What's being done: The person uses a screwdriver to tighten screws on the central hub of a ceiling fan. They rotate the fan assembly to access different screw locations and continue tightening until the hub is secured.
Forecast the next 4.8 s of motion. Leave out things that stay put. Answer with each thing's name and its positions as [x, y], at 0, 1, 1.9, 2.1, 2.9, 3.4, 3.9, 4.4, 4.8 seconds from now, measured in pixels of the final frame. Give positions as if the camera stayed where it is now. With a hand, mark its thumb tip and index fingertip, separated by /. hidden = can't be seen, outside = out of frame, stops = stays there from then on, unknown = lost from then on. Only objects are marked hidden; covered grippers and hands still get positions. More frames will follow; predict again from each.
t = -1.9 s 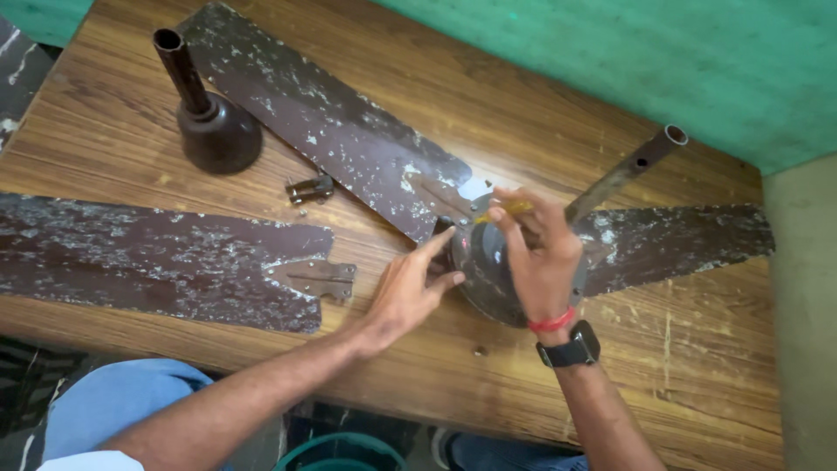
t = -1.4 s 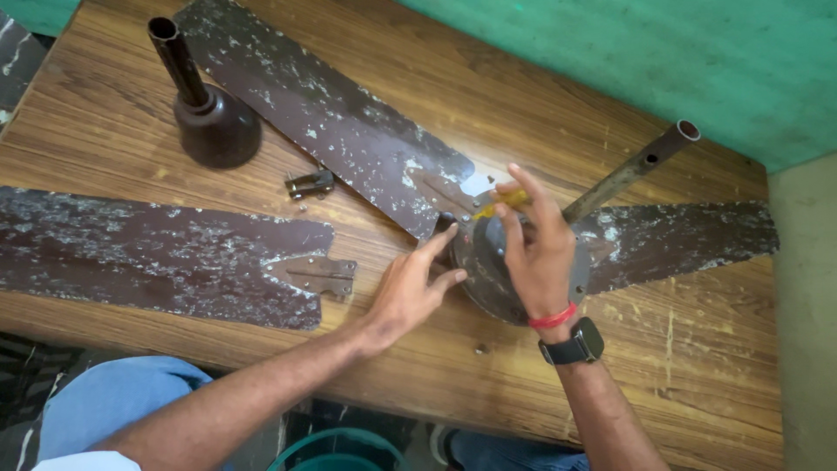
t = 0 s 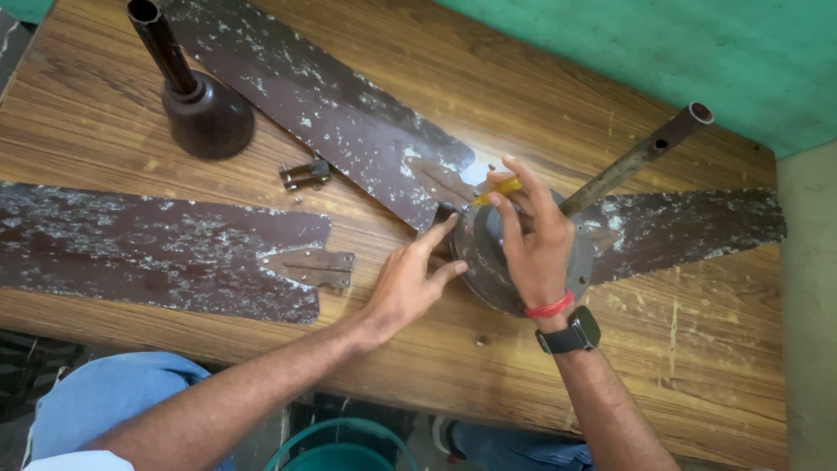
left hand: [466, 267]/[454, 211] [461, 266]/[418, 204] [402, 203]/[387, 206] [405, 206]/[397, 206] [405, 207]/[402, 207] stops
right hand: [496, 198]/[511, 157] [494, 189]/[508, 149] [499, 188]/[505, 154] [499, 186]/[501, 159] [496, 190]/[497, 163] [492, 188]/[501, 167] [493, 188]/[495, 172] [492, 184]/[498, 158] [494, 185]/[509, 161]

